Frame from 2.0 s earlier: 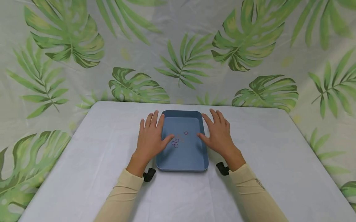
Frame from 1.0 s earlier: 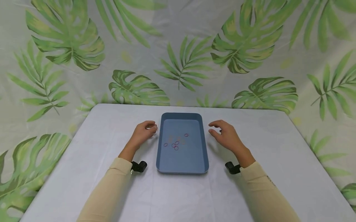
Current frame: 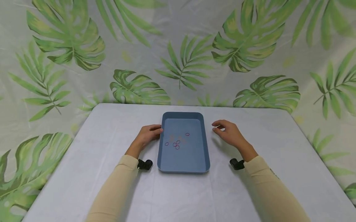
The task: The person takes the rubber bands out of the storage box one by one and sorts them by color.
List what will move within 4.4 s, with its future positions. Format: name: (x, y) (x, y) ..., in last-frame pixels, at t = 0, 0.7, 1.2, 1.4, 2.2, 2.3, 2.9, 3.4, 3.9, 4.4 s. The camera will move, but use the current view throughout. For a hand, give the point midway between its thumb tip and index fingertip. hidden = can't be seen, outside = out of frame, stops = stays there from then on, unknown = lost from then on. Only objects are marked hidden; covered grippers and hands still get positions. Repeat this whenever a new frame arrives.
right hand: (215, 126) (216, 123) (204, 119) (199, 119) (180, 126) (179, 127) (181, 132) (182, 136) (182, 137) (179, 132)

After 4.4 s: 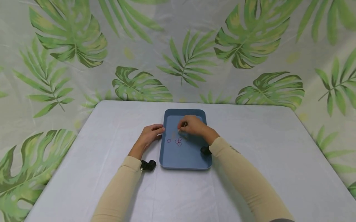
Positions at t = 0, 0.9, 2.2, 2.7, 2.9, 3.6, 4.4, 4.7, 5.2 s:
small orange rubber band: (180, 131) (190, 125) (216, 124) (214, 127) stops
right hand: (181, 130) (192, 124) (218, 122) (216, 125) (216, 126) (216, 126) (212, 118) (204, 116) (187, 118)

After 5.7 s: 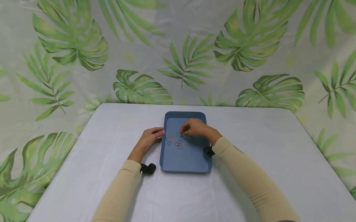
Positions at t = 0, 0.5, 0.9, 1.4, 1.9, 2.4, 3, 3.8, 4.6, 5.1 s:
small orange rubber band: (186, 141) (186, 141) (185, 140) (185, 140) (190, 124) (199, 122) (217, 125) (220, 128) stops
right hand: (185, 134) (187, 138) (188, 140) (187, 138) (191, 122) (202, 120) (219, 124) (222, 127) stops

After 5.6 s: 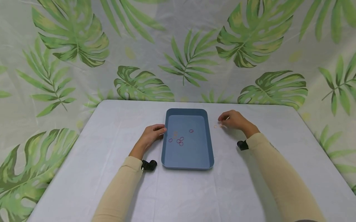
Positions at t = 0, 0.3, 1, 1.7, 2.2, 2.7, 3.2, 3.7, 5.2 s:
small orange rubber band: (175, 134) (175, 134) (175, 134) (175, 134) (175, 134) (176, 134) (176, 134) (176, 130) (226, 123)
right hand: (222, 121) (217, 118) (194, 114) (180, 125) (177, 131) (178, 132) (179, 132) (178, 130) (228, 122)

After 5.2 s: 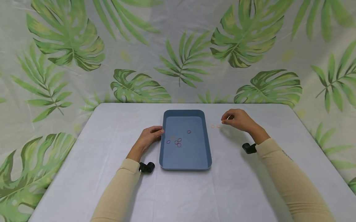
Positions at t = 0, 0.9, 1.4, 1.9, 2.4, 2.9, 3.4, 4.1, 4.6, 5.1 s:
right hand: (224, 122) (227, 125) (226, 125) (226, 126) (227, 125) (216, 118) (192, 117) (177, 129) (175, 136) (174, 137)

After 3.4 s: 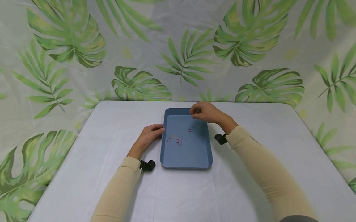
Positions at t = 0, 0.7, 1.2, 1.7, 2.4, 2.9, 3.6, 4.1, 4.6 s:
small orange rubber band: (174, 137) (174, 137) (174, 137) (173, 137) (174, 134) (178, 128) (204, 117) (227, 122) (231, 124)
right hand: (193, 116) (178, 128) (176, 134) (176, 136) (177, 133) (181, 127) (205, 117) (228, 121) (233, 123)

